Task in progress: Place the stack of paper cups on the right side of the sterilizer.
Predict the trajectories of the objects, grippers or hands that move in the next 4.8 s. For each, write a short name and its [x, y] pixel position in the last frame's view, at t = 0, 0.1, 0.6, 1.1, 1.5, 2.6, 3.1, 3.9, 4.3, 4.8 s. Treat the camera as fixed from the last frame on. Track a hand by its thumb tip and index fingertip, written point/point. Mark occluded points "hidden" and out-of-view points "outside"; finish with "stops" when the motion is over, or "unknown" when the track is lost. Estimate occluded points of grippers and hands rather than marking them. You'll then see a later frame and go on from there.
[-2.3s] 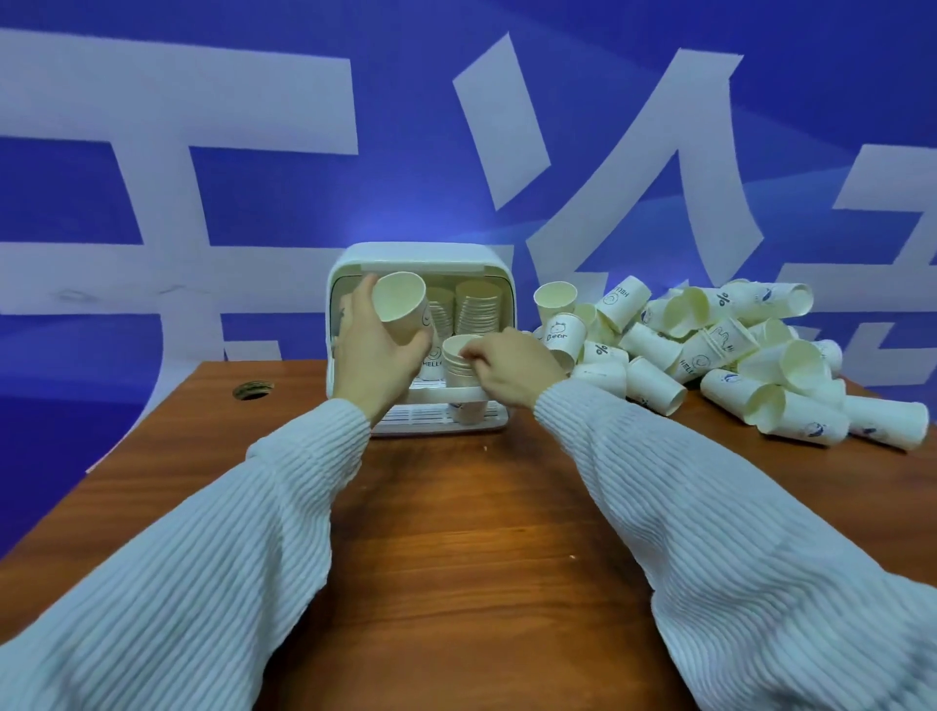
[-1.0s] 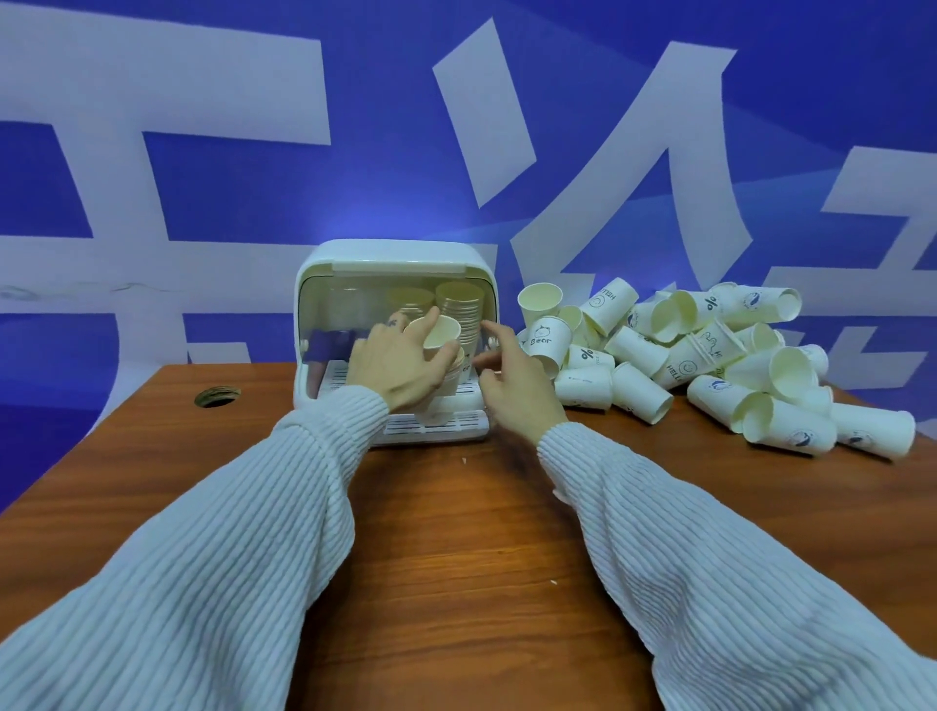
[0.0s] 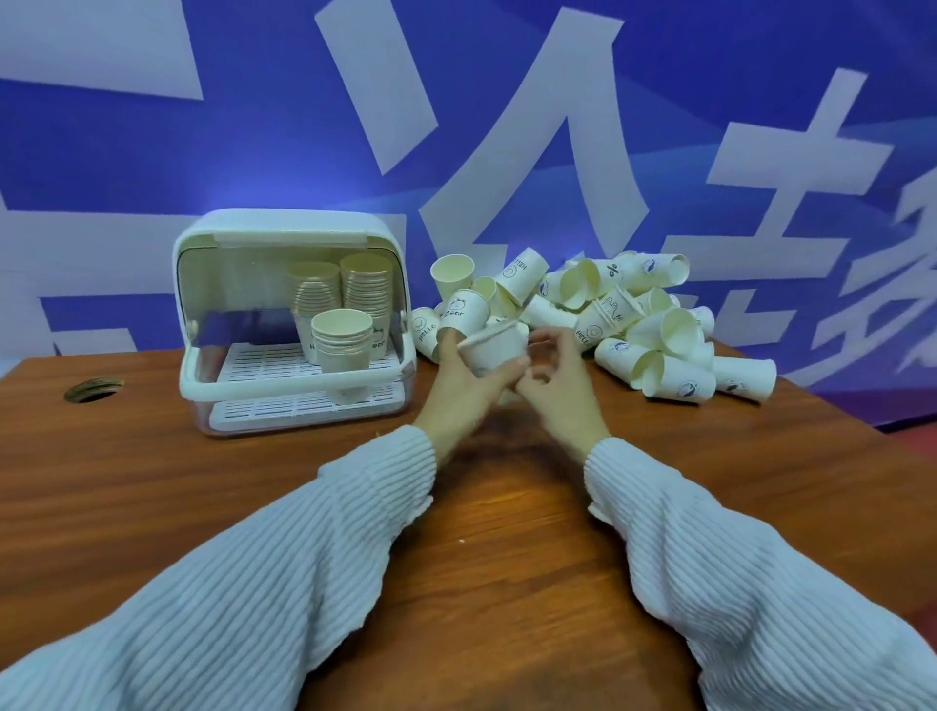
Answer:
white paper cup: [495, 355] [470, 369] [394, 360] [255, 290] [255, 292] [352, 322] [340, 321] stops
paper cup with blue logo: [495, 361] [495, 362] [495, 365] [375, 275] [337, 322] hidden hidden hidden hidden hidden
paper cup with Beer print: [464, 314] [464, 314] [464, 314] [464, 314] [464, 314] [464, 314] [464, 314] [611, 465] [571, 405] [534, 373]
paper cup with blue logo: [679, 380] [679, 380] [679, 380] [679, 380] [679, 380] [679, 380] [679, 380] [672, 380] [668, 380] [628, 378]
left hand: [527, 364]/[480, 333] [499, 360]/[445, 337] [425, 361]/[360, 310] [301, 298]/[206, 253] [294, 305]/[204, 251] [340, 306]/[333, 314] unknown
right hand: [503, 373]/[526, 343] [499, 378]/[505, 354] [513, 369]/[512, 370] [406, 296]/[402, 301] [352, 322]/[337, 324] [423, 337]/[415, 301] [546, 351]/[541, 329] [654, 360]/[655, 346] [675, 399]/[680, 362] [615, 404]/[636, 342]

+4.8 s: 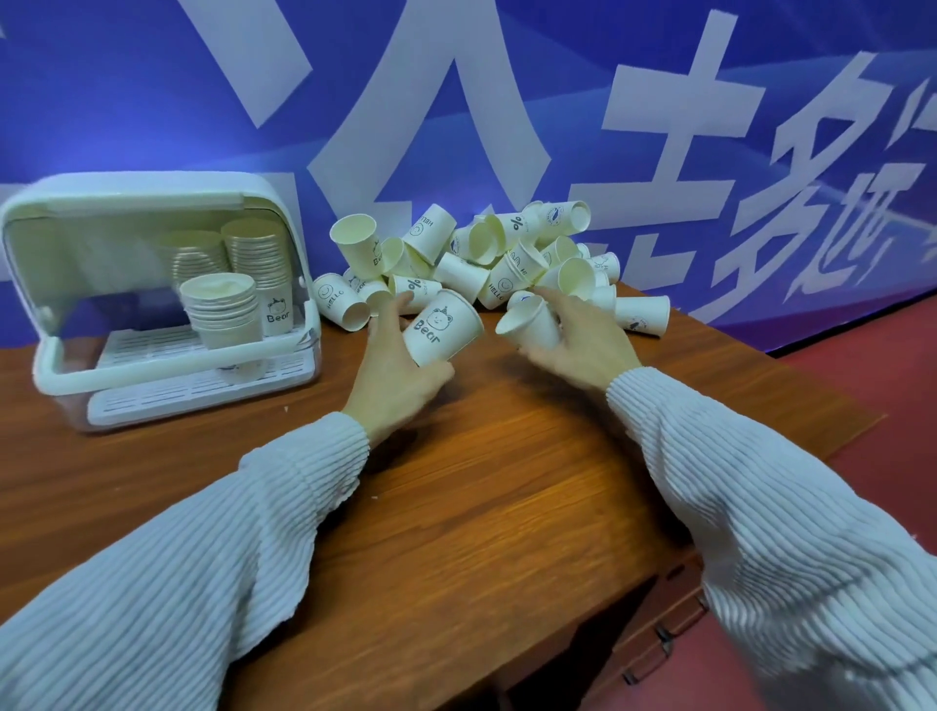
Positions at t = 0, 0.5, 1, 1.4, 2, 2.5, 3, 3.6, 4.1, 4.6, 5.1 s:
paper cup with Beer print: [442, 328] [172, 283] [66, 268] [91, 230] [177, 258] [206, 278] [203, 272] [203, 272] [203, 272] hidden hidden
paper cup with blue logo: [530, 323] [312, 252] [207, 273] [207, 286] hidden hidden hidden hidden hidden hidden hidden
white paper cup: [356, 245] [356, 245] [356, 245] [356, 245] [356, 245] [356, 245] [355, 237] [395, 275] [422, 316] [210, 249] outside
paper cup with blue logo: [534, 311] [534, 311] [534, 311] [534, 311] [534, 311] [534, 311] [534, 311] [534, 311] [530, 307] [347, 241] [184, 254]
left hand: [448, 365]/[414, 296] [225, 323]/[129, 253] [120, 295]/[0, 223] [148, 266]/[60, 197] [209, 276]/[193, 226] [217, 268]/[218, 279] [252, 288]/[234, 255] [404, 312]/[369, 241] [426, 346]/[400, 267] [255, 284]/[140, 196] [67, 279]/outside
right hand: [520, 349]/[536, 288] [299, 271]/[337, 219] [206, 290]/[229, 243] [194, 279]/[221, 265] [217, 291]/[212, 270] [251, 302]/[249, 248] [365, 262]/[359, 247] [423, 281]/[417, 279] [517, 322]/[520, 311] [382, 262]/[389, 233] [214, 255]/[188, 249]

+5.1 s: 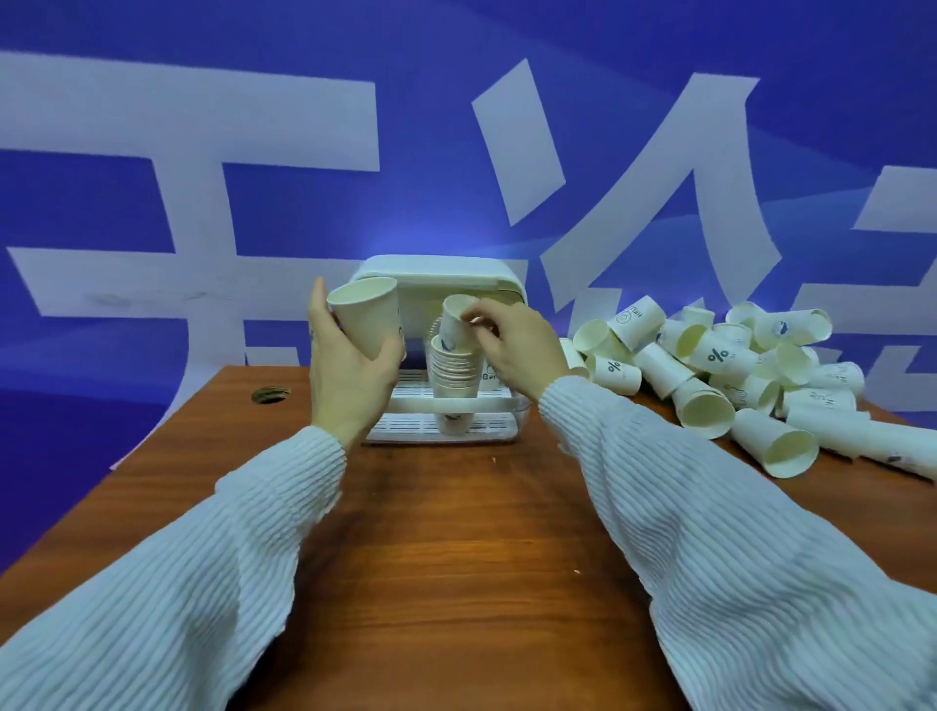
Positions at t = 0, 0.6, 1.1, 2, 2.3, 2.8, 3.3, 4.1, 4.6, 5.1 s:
white paper cup: [366, 315] [431, 300] [432, 304] [442, 339] [452, 338] [452, 338] [452, 338] [452, 338] [452, 338] hidden
paper cup with percent sign: [775, 443] [775, 443] [775, 443] [775, 443] [775, 443] [794, 432] [778, 461] [785, 462] [729, 441] [446, 345]
white printed paper cup: [903, 449] [903, 449] [903, 449] [903, 449] [903, 449] [903, 449] [903, 449] [931, 461] [809, 407] [532, 309]
left hand: [399, 335]/[317, 279] [449, 328]/[410, 268] [452, 327]/[423, 281] [460, 371]/[419, 314] [467, 363]/[428, 304] [667, 435]/[665, 384] [757, 487]/[726, 429] [771, 480]/[736, 439] [720, 446]/[680, 417] [468, 355]/[423, 326]
right hand: [480, 326]/[462, 319] [466, 357]/[458, 354] [460, 355]/[458, 282] [470, 403]/[469, 331] [586, 365]/[582, 339] [785, 430]/[842, 429] [843, 417]/[851, 406] outside [845, 422]/[834, 429] [567, 331]/[557, 335]

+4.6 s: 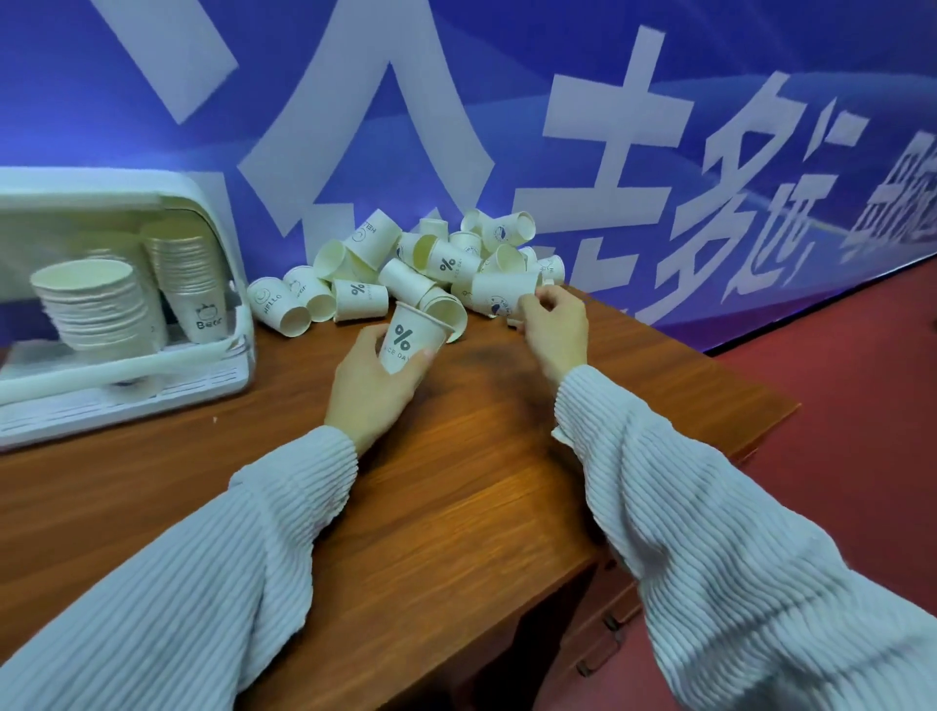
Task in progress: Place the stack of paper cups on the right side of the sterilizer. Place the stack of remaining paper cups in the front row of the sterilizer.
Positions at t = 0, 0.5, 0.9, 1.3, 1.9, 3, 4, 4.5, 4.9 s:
paper cup with percent sign: [411, 339] outside outside outside outside outside [7, 239] stops
white printed paper cup: [502, 295] [185, 226] [54, 245] [56, 277] [84, 285] hidden hidden hidden hidden
stack of paper cups with blue logo: [103, 323] [103, 323] [103, 323] [103, 323] [103, 323] [27, 306] [37, 295] stops
paper cup with Hi print: hidden hidden hidden hidden hidden hidden [429, 313] [430, 316] [419, 339]
left hand: [429, 346]/[399, 327] [85, 298]/outside outside outside [20, 237]/outside [43, 286]/outside [316, 332]/[306, 302] [402, 347]/[375, 313] [395, 375]/[389, 300]
right hand: [525, 302]/[517, 310] [238, 249]/[228, 255] [110, 246]/[112, 248] [91, 307]/[113, 302] [91, 316]/[88, 244] [102, 362]/[80, 253] [368, 331]/[366, 299] [453, 314]/[451, 298] [433, 325]/[429, 324]

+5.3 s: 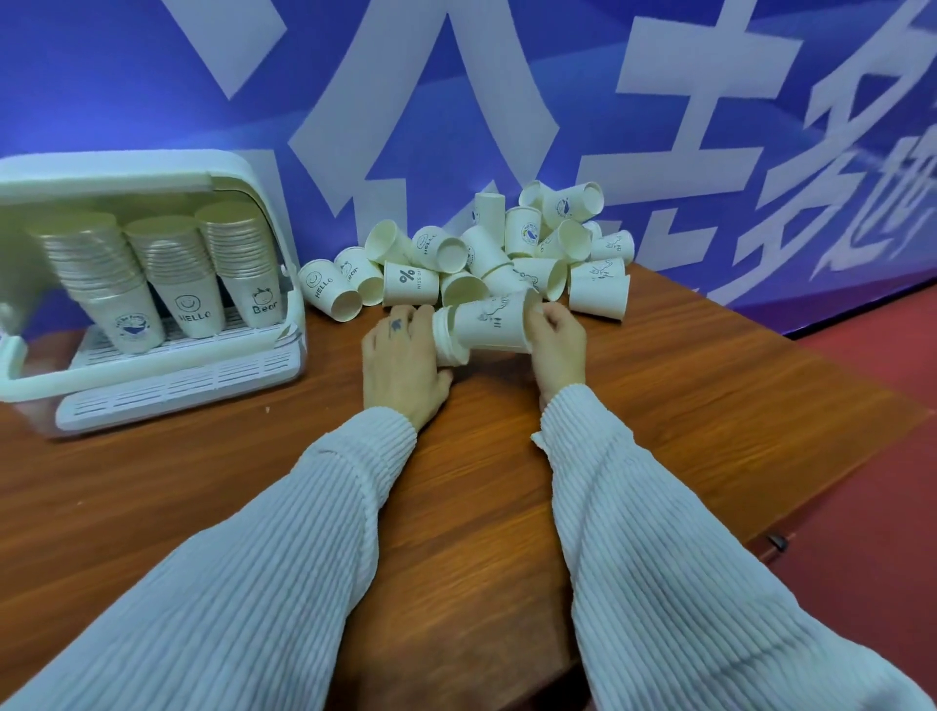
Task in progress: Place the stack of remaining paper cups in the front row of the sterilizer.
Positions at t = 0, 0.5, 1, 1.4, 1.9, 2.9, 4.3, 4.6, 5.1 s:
paper cup with Hi print: [493, 323] [479, 309] [439, 360] [491, 304] [372, 333] [78, 338] stops
paper cup with HELLO smiley: [451, 337] [419, 333] [423, 329] [411, 328] [340, 321] [61, 323] [80, 313] stops
paper cup with HELLO smiley: [441, 337] [400, 340] hidden hidden hidden [366, 321] [347, 333] [315, 318] [383, 355]
left hand: [447, 371]/[430, 315] [421, 368]/[383, 314] [424, 361]/[411, 319] [423, 353]/[392, 287] [363, 354]/[351, 289] [38, 346]/outside [147, 365]/[101, 306] [336, 380]/[311, 313] [409, 373]/[370, 300]
right hand: [526, 305]/[519, 321] [511, 309]/[498, 319] [452, 347]/[437, 343] [515, 306]/[504, 292] [396, 308]/[376, 311] [125, 292]/[141, 326] [379, 302]/[397, 271] [366, 323]/[360, 323] [515, 308]/[539, 287]

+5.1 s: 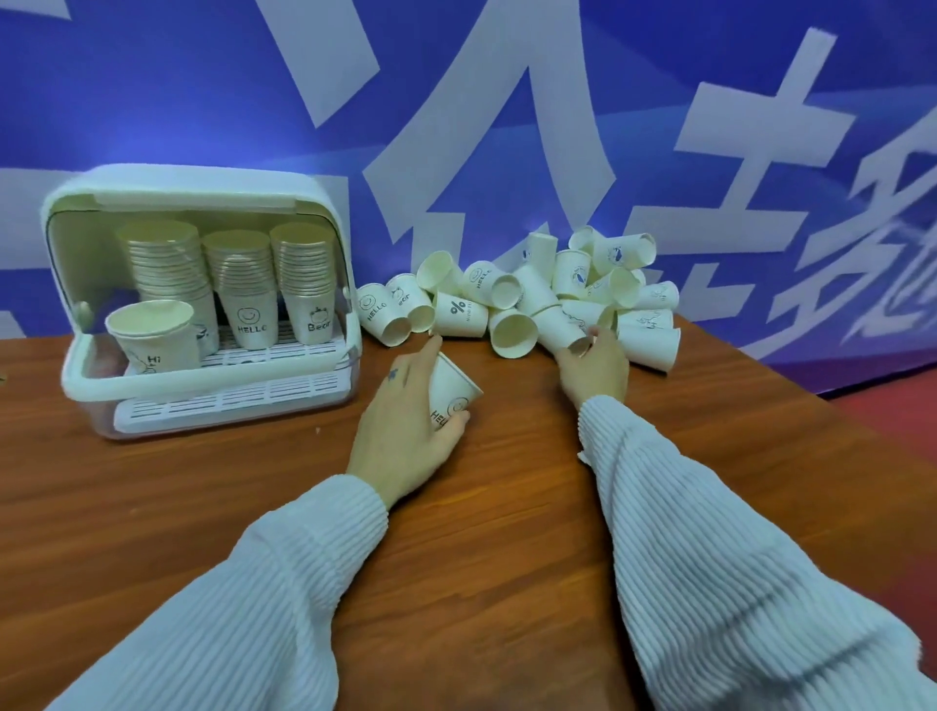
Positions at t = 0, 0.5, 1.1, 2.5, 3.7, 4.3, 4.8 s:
paper cup with HELLO smiley: [449, 391] [458, 396] [423, 395] [263, 368] outside [55, 265] [134, 329]
white paper cup: [562, 333] [572, 338] [603, 337] [438, 325] [126, 305] [152, 330] hidden
left hand: [464, 409]/[433, 333] [471, 414]/[441, 336] [451, 399]/[401, 330] [313, 362]/[221, 293] [25, 309]/outside [121, 287]/[36, 219] [161, 318]/[127, 294]
right hand: [565, 351]/[588, 331] [566, 350]/[602, 335] [584, 353]/[643, 306] [416, 365]/[462, 276] [98, 321]/[164, 303] [105, 363]/[155, 265] [183, 341]/[182, 237]

